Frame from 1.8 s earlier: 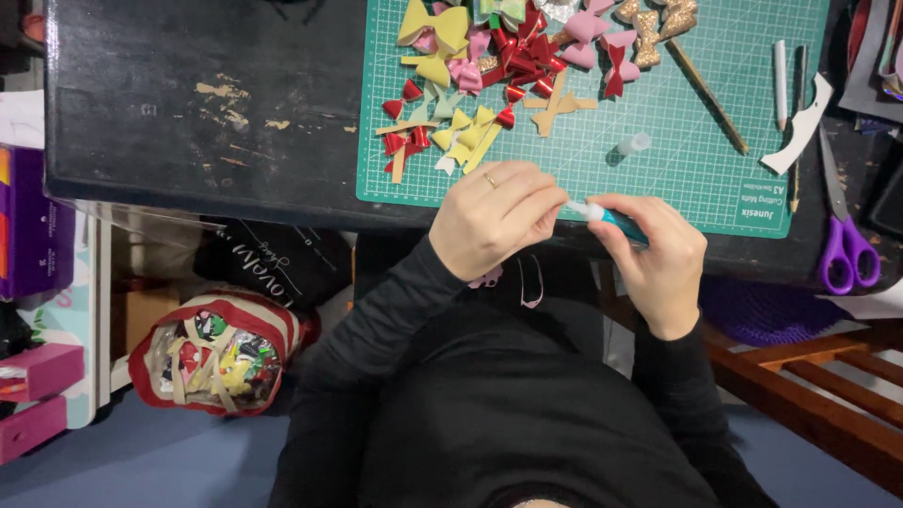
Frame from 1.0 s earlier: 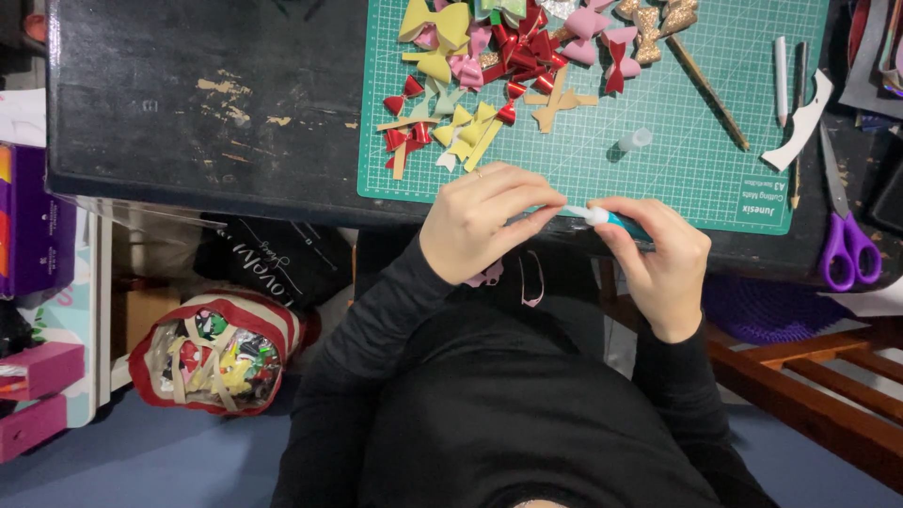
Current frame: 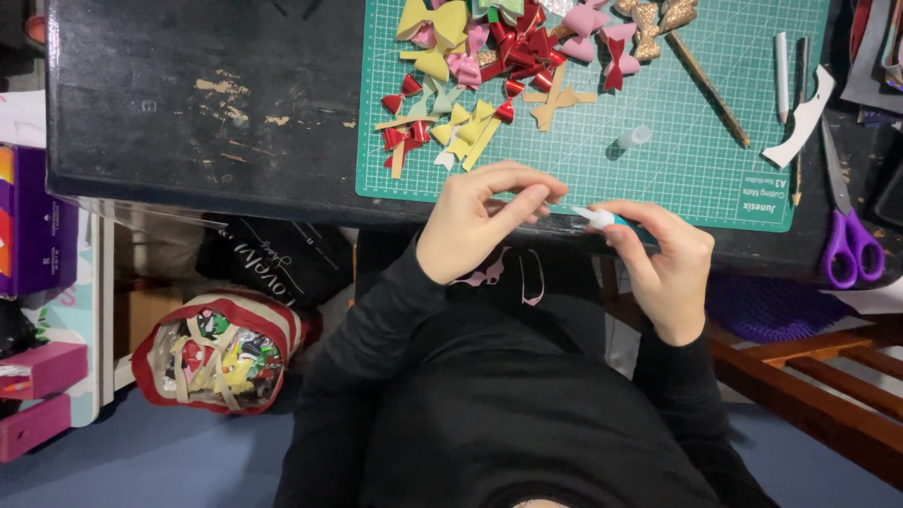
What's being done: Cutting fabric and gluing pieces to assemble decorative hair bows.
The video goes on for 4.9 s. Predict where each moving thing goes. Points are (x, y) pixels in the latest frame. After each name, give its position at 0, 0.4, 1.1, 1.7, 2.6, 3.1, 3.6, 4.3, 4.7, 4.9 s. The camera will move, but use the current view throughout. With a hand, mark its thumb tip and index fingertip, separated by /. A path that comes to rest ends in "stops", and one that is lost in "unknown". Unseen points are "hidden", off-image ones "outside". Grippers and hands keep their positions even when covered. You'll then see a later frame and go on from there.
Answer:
teal glue tube: (618, 222) (635, 209) (653, 197) (666, 188) (666, 188) (666, 188) (666, 188) (666, 188) hidden hidden
small yellow looped bow: (476, 120) (476, 120) (476, 120) (470, 129) (553, 177) (553, 177) (553, 177) (556, 170) (568, 164) (567, 163)
flat yellow bow tail piece: hidden hidden hidden hidden (488, 132) (496, 140) (588, 199) stops
flat yellow bow tail piece: (451, 150) (451, 150) (451, 150) (451, 150) (453, 155) (453, 143) (486, 167) (532, 200) stops
left hand: (540, 192)/(559, 186) (537, 216)/(537, 208) (449, 185)/(437, 168) (465, 170)/(451, 149) (457, 174)/(441, 155) (454, 165)/(437, 152) (451, 165)/(439, 161) (509, 217)/(511, 201) (454, 151)/(432, 129) (454, 148)/(434, 126)
right hand: (608, 221)/(605, 203) (615, 209)/(624, 189) (588, 174)/(600, 155) (495, 128)/(488, 101) (481, 135)/(486, 105) (516, 150)/(528, 128) (613, 194)/(617, 180) (572, 181)/(575, 163) (586, 174)/(591, 155) (587, 174)/(593, 153)

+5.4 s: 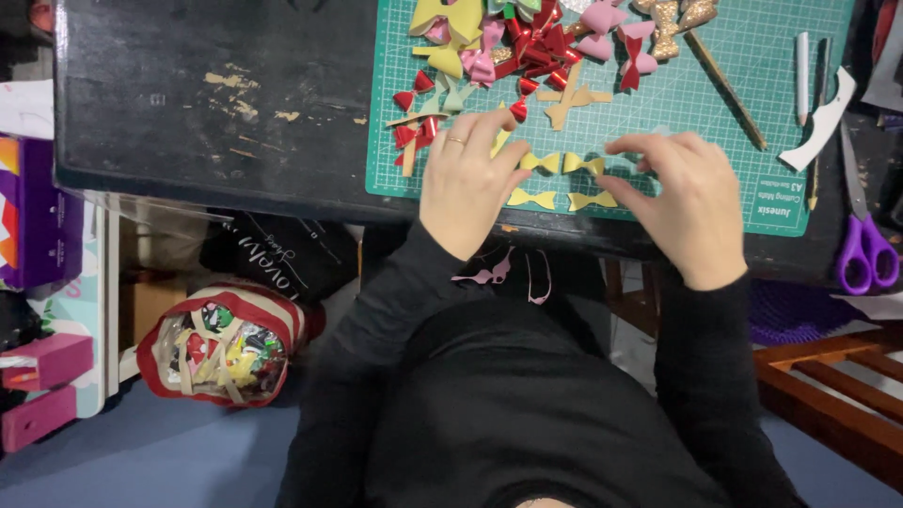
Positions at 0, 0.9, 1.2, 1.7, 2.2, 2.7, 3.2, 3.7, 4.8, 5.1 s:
teal glue tube: hidden (691, 183) (704, 198) (699, 207) (672, 203) (661, 197) (676, 212) (684, 212) (693, 207) (694, 207)
left hand: (524, 177)/(522, 149) (542, 241)/(523, 230) (567, 244)/(576, 212) (563, 243)/(576, 211) (562, 244)/(575, 212) (561, 245)/(574, 213) (589, 249)/(598, 216) (601, 254)/(603, 228) (577, 259)/(569, 246) (558, 278)/(576, 263)
right hand: (606, 180)/(617, 154) (687, 198)/(695, 179) (698, 202)/(712, 194) (737, 218)/(725, 211) (717, 203)/(710, 201) (703, 196)/(698, 197) (737, 206)/(719, 203) (741, 202)/(723, 194) (750, 202)/(732, 194) (752, 201)/(736, 191)

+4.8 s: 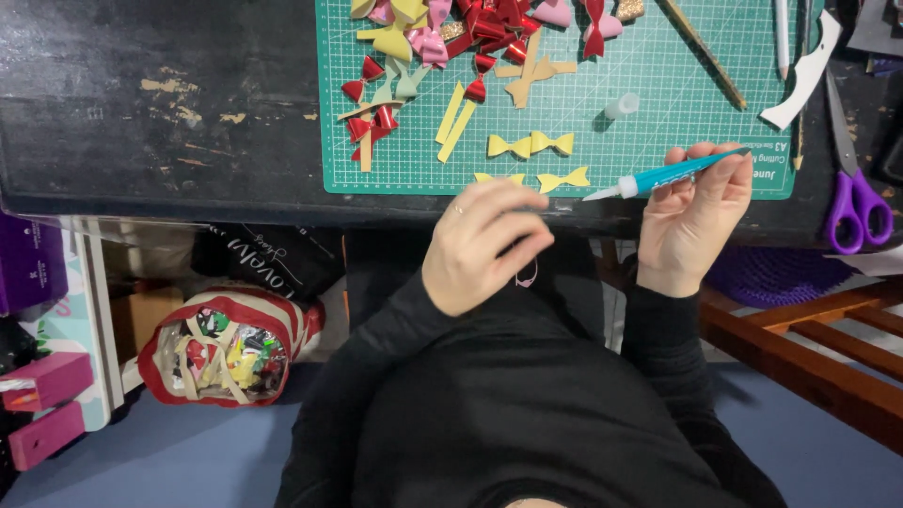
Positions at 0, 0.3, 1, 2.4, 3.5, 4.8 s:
teal glue tube: (666, 175) (667, 174) (658, 170) (627, 172) stops
left hand: (547, 241)/(536, 228) (531, 262)/(547, 246) (538, 253)/(527, 242) (544, 229)/(546, 187) stops
right hand: (736, 161)/(717, 153) (738, 159)/(721, 150) (725, 159)/(714, 154) (667, 165)/(667, 162) stops

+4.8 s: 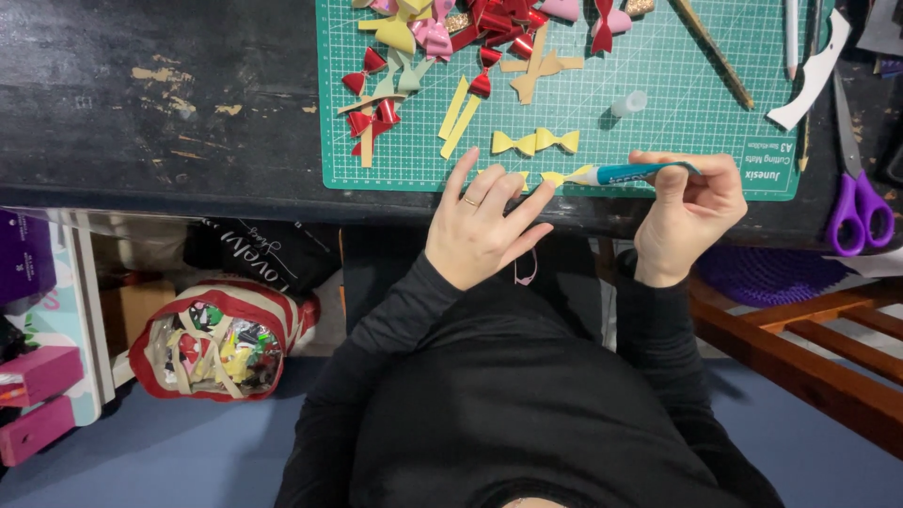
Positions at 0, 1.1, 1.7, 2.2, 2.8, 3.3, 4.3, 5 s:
teal glue tube: (631, 172) (632, 173) (632, 177) (620, 200) (701, 127) (679, 115) stops
small yellow looped bow: (557, 140) (557, 140) (557, 140) (557, 140) (557, 140) (557, 140) (589, 165) (573, 166)
flat yellow bow tail piece: (566, 178) (566, 178) (566, 178) (566, 178) (563, 171) (521, 138) (578, 167) (569, 166)
left hand: (545, 226)/(550, 183) (544, 227)/(549, 185) (544, 227)/(548, 184) (545, 224)/(550, 180) (539, 181)/(538, 172) (506, 156)/(487, 145) (562, 170)/(548, 158) (557, 188)/(557, 155)
right hand: (670, 169)/(673, 163) (670, 167)/(677, 164) (665, 177)/(678, 171) (610, 183)/(625, 181) (744, 106)/(765, 87) (718, 129)/(738, 110) (594, 176)/(612, 162) (589, 175)/(600, 166)

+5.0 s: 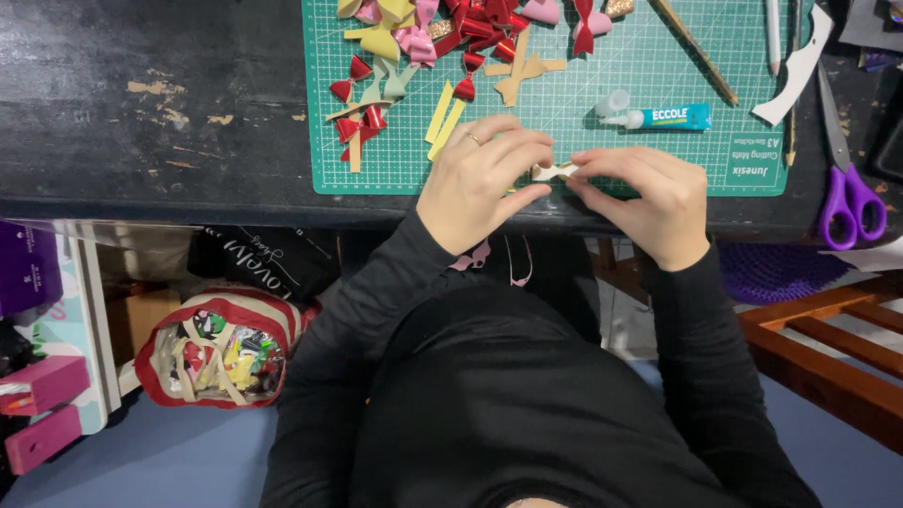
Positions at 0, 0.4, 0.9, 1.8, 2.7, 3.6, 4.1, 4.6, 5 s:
right hand: (576, 180)/(586, 170) (571, 178)/(580, 167) (569, 180)/(576, 165) (569, 182)/(573, 166) stops

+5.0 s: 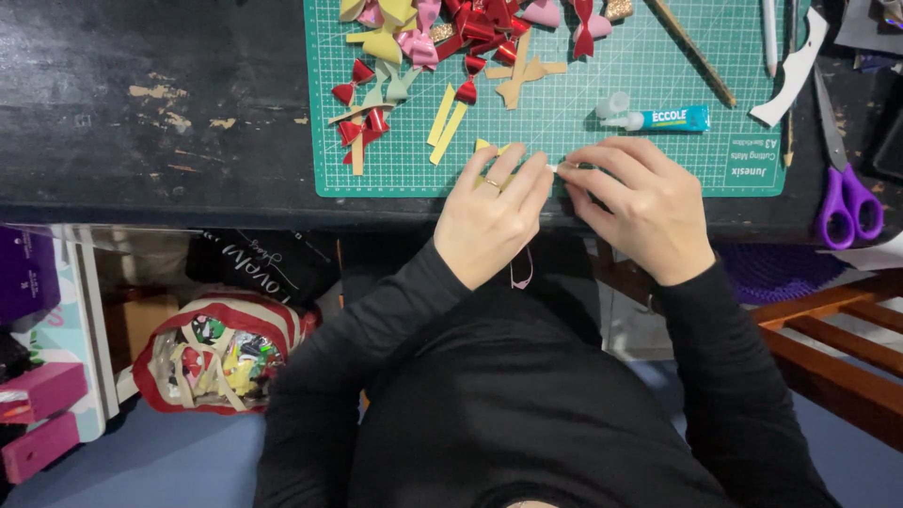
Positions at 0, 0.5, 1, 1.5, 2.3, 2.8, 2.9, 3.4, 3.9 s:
right hand: (578, 183)/(567, 170) (575, 202)/(564, 172) (573, 180)/(576, 160) (572, 179)/(574, 163) (579, 198)/(562, 173) (575, 198)/(567, 181) (575, 199)/(566, 182) (577, 203)/(566, 183) (564, 210)/(563, 176)

